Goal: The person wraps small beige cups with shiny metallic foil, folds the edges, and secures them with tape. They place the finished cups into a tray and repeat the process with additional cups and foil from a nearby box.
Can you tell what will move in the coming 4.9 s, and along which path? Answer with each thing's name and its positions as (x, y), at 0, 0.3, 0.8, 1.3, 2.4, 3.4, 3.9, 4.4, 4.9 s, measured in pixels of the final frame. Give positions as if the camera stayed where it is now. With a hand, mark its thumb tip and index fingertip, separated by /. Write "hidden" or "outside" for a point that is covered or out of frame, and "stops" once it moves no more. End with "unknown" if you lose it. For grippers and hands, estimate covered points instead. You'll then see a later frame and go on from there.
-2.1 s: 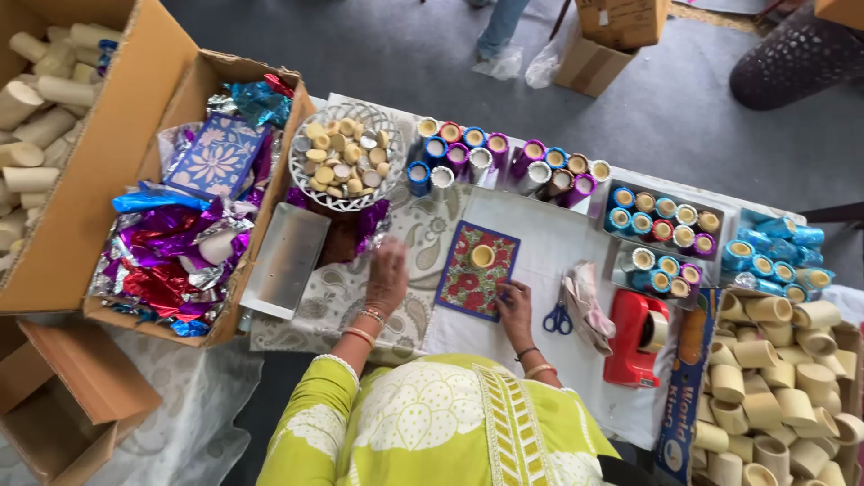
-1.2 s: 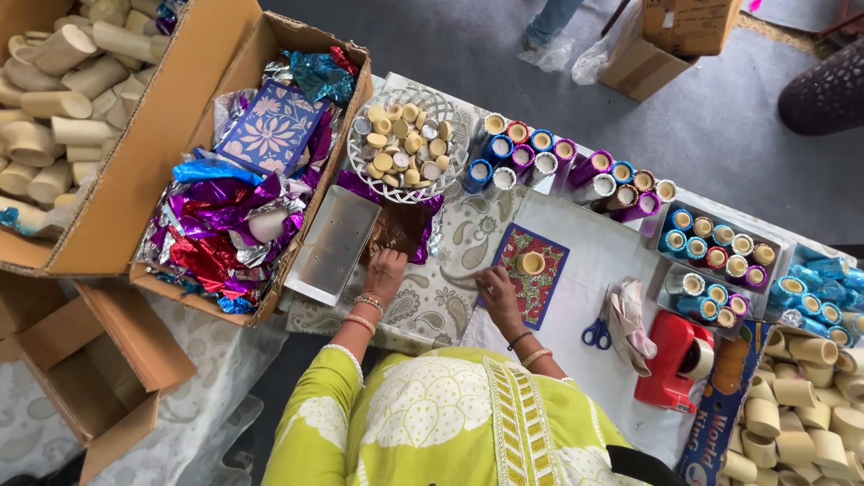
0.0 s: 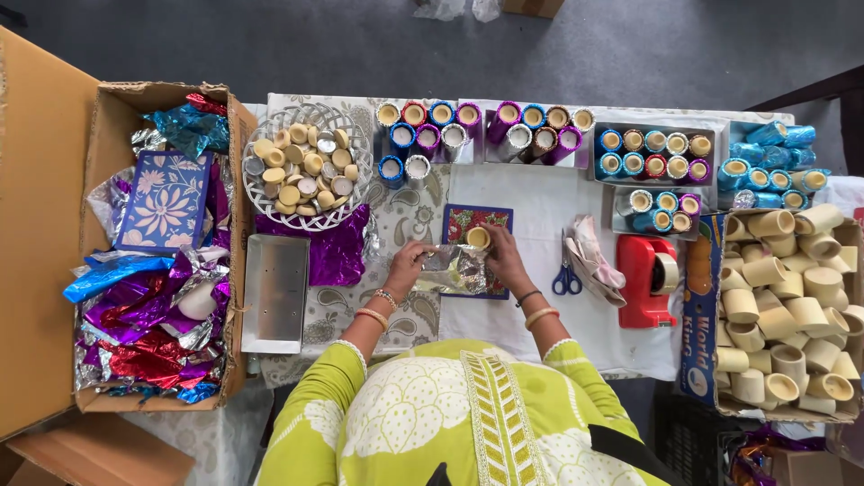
small beige cup: (478, 239) (499, 233) (494, 248) (473, 245) stops
copper and silver foil sheet: (452, 269) (461, 267) (471, 244) (472, 237) (473, 228) stops
left hand: (424, 259)/(436, 249) (426, 262)/(437, 248) (443, 245)/(447, 236) (450, 267)/(448, 253) (451, 258)/(454, 250) (451, 255)/(450, 246) (447, 241)/(440, 241) (455, 258)/(460, 251) (466, 245)/(464, 239)
right hand: (487, 257)/(483, 225) (488, 243)/(499, 219) (480, 256)/(505, 236) (470, 257)/(479, 236) (464, 267)/(468, 246) (467, 257)/(467, 233) (470, 247)/(468, 231) (472, 242)/(469, 231) (473, 237)/(468, 229)

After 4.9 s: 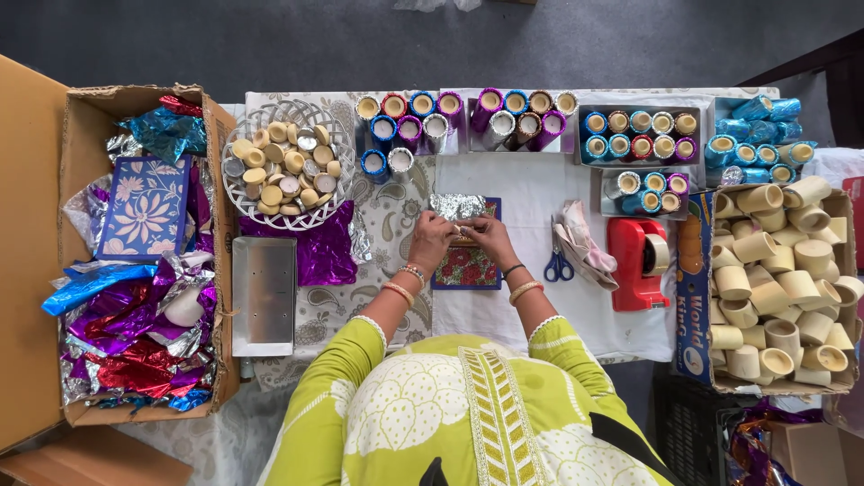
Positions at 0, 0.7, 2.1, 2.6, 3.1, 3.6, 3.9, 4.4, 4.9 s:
right hand: (463, 228)/(458, 221) (499, 234)/(498, 234) (448, 276)/(450, 268) (443, 277)/(447, 271) (453, 269)/(455, 267) (463, 225)/(469, 222) (463, 222)/(469, 218) (464, 213)/(470, 209) (478, 248)/(463, 225)

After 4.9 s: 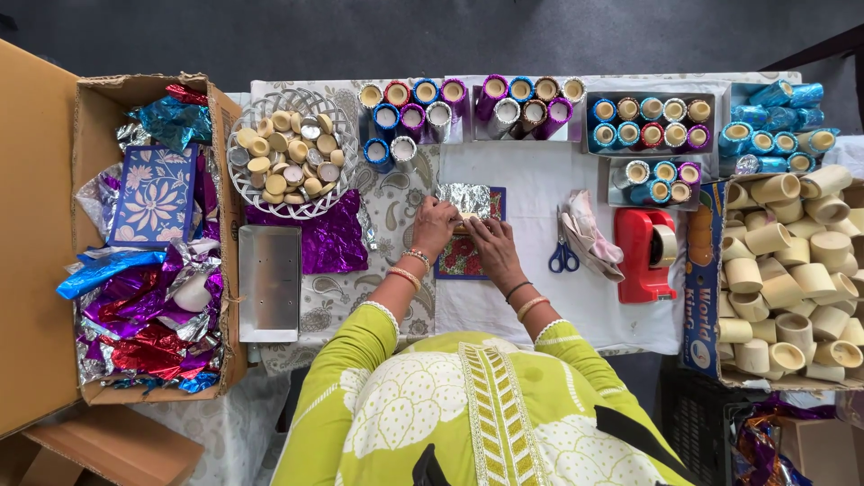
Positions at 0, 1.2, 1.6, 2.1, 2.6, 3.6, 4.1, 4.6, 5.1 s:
left hand: (458, 221)/(456, 219) (449, 200)/(453, 188) (451, 196)/(454, 180) (455, 203)/(458, 198) (452, 211)/(455, 210) (451, 226)/(458, 217) (451, 223)/(462, 208) (451, 225)/(459, 211) (446, 224)/(455, 211)
right hand: (481, 242)/(466, 219) (477, 235)/(467, 224) (473, 234)/(468, 224) (472, 230)/(467, 217) (474, 221)/(466, 210) (472, 224)/(468, 216) (476, 227)/(466, 214) (504, 239)/(504, 227) (692, 289)/(692, 286)

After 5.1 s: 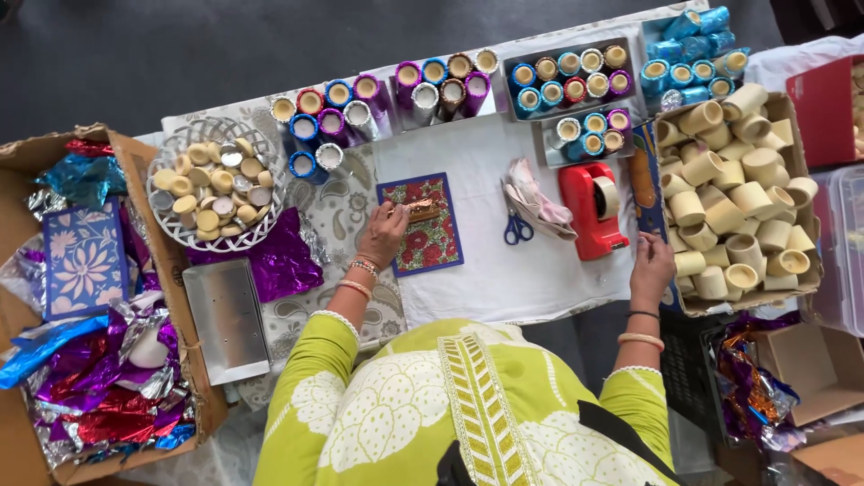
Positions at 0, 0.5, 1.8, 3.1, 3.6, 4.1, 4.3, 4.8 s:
piece of clear tape: hidden hidden (616, 251) (522, 247) (423, 205) (418, 206) hidden hidden
right hand: (644, 237)/(644, 234) (615, 236)/(617, 234) (624, 249)/(643, 251) (513, 252)/(527, 245) (423, 206)/(430, 193) (419, 207)/(427, 196) (423, 206)/(431, 192) (425, 211)/(434, 193)

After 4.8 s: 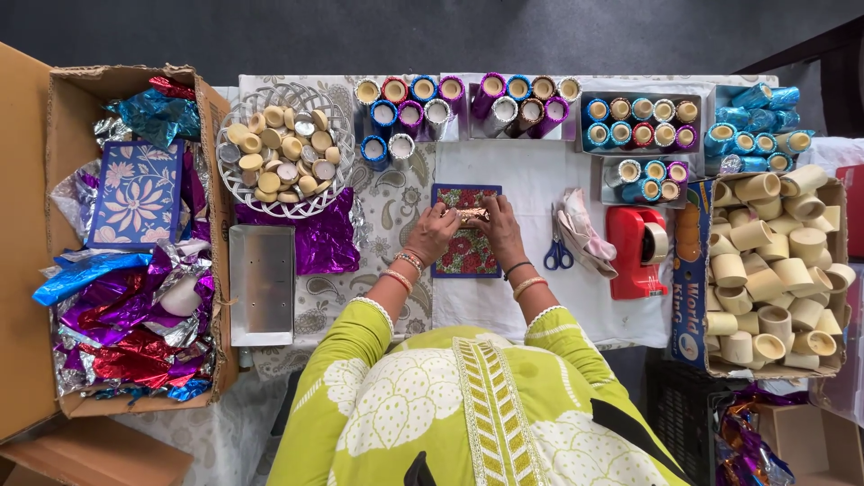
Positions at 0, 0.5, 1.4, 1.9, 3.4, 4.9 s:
left hand: (448, 226)/(456, 215) (452, 223)/(462, 211) (473, 232)/(469, 199) (469, 220)/(470, 205) (471, 215)/(473, 192) (465, 214)/(462, 198)
right hand: (471, 219)/(483, 203) (478, 239)/(498, 218) (480, 226)/(481, 206) (477, 224)/(483, 205) (477, 221)/(487, 202) (476, 217)/(472, 202)

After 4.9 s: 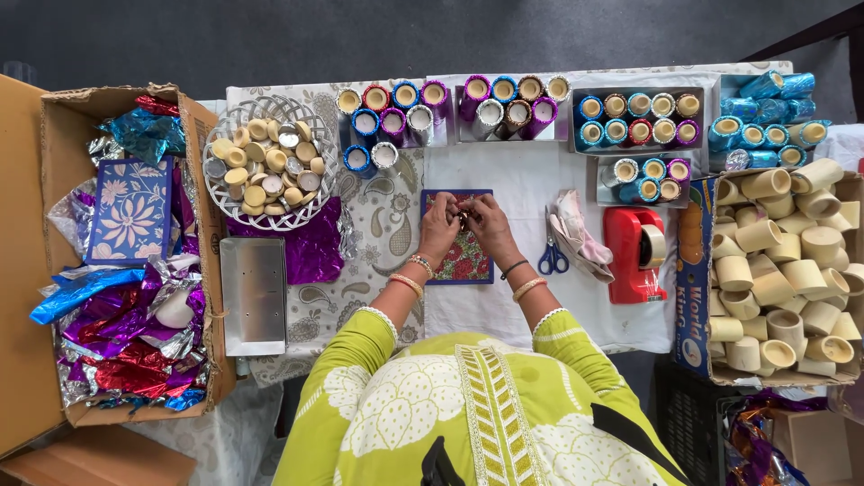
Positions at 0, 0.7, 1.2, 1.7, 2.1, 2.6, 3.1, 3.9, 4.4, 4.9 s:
left hand: (458, 216)/(453, 200) (456, 221)/(455, 216) (449, 234)/(459, 205) (456, 229)/(452, 207) (465, 221)/(463, 203) (465, 224)/(461, 198) (457, 224)/(457, 199) (465, 227)/(464, 201) (465, 218)/(466, 205) (466, 216)/(466, 197)
right hand: (467, 218)/(462, 204) (468, 225)/(464, 216) (471, 227)/(464, 219) (475, 220)/(480, 206) (478, 223)/(478, 214) (479, 219)/(478, 212) (476, 220)/(475, 212) (473, 218)/(479, 211) (477, 222)/(482, 208) (474, 222)/(474, 204)

